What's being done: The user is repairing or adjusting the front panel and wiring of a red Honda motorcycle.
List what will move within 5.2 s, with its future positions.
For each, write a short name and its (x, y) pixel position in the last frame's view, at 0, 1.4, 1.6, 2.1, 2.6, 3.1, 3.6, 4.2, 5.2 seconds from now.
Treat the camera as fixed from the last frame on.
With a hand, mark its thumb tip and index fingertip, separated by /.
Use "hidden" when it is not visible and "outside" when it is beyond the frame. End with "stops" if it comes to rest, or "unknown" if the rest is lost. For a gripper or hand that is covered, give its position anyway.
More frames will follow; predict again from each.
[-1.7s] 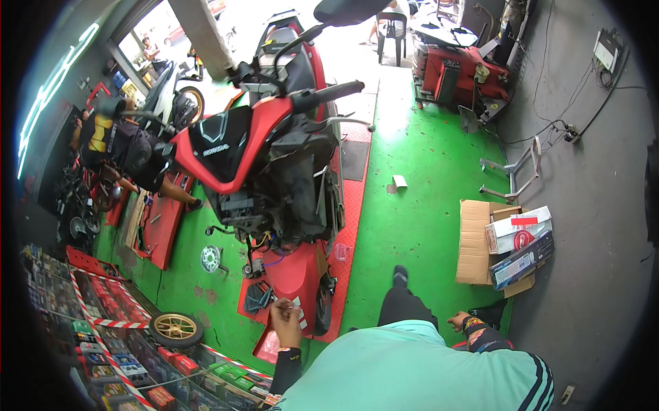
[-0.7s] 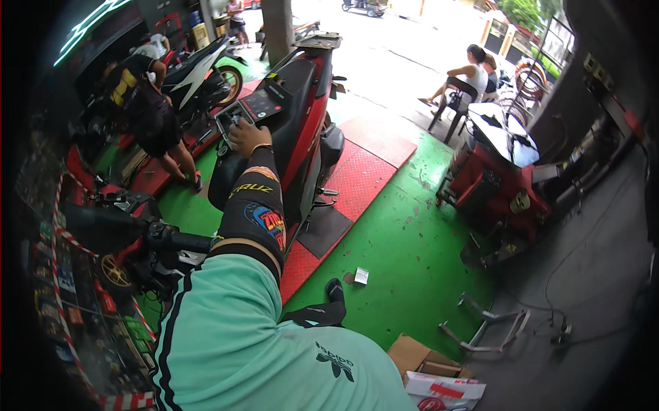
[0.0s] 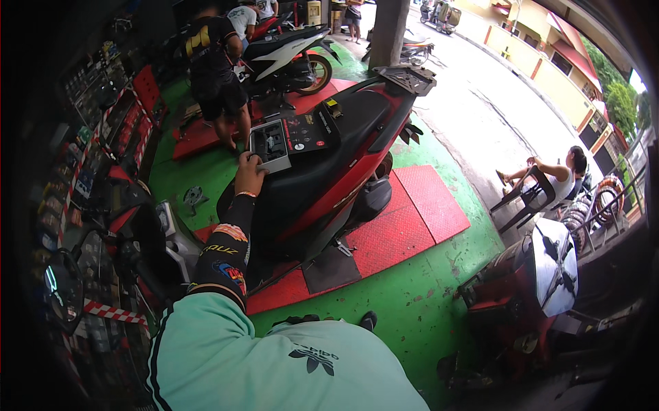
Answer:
open black driving-light box: (288, 139) (267, 394) (260, 398) (197, 407) (126, 377) (108, 336) (121, 309) (140, 309) (130, 315)
small yellow and black driving light: (333, 107) (334, 103) (336, 107) (311, 227) (210, 341) (117, 312) (126, 309) (155, 324) (128, 317)
left hand: (265, 173)/(258, 165) outside outside outside (161, 400)/(157, 403) (136, 361)/(132, 364) (146, 338)/(143, 337) (161, 342)/(158, 341) (156, 366)/(155, 361)
right hand: (412, 378)/(421, 379) (334, 111)/(336, 100) (338, 111)/(340, 101) (314, 231)/(321, 218) (223, 344)/(215, 334) (123, 317)/(119, 307) (133, 315)/(132, 310) (157, 328)/(159, 323) (138, 321)/(143, 320)

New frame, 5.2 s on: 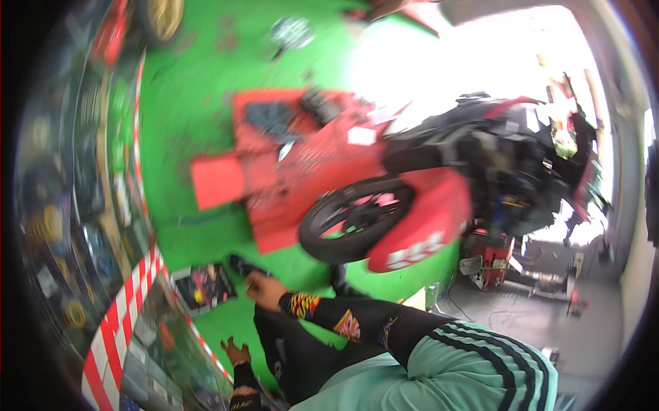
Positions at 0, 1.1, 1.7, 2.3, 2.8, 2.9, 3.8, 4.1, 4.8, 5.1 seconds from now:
red and black Honda motorcycle: (484, 170) (484, 170) (484, 170) (484, 170) (484, 170) (484, 170) (558, 135) (557, 134) (558, 131) (559, 129)
left hand: (244, 344)/(230, 334) (490, 262)/(498, 252) (464, 213)/(459, 206) (533, 185)/(534, 177) (550, 139)/(548, 131) (548, 137)/(547, 129) (546, 115)/(545, 121) (546, 119)/(545, 125) (547, 128)/(546, 134) (548, 128)/(547, 133)
right hand: (248, 293)/(250, 283) (497, 265)/(494, 258) (453, 281)/(452, 283) (514, 206)/(513, 204) (557, 128)/(556, 123) (554, 118)/(554, 113) (541, 99)/(536, 95) (541, 104)/(538, 101) (543, 120)/(539, 112) (553, 117)/(550, 108)

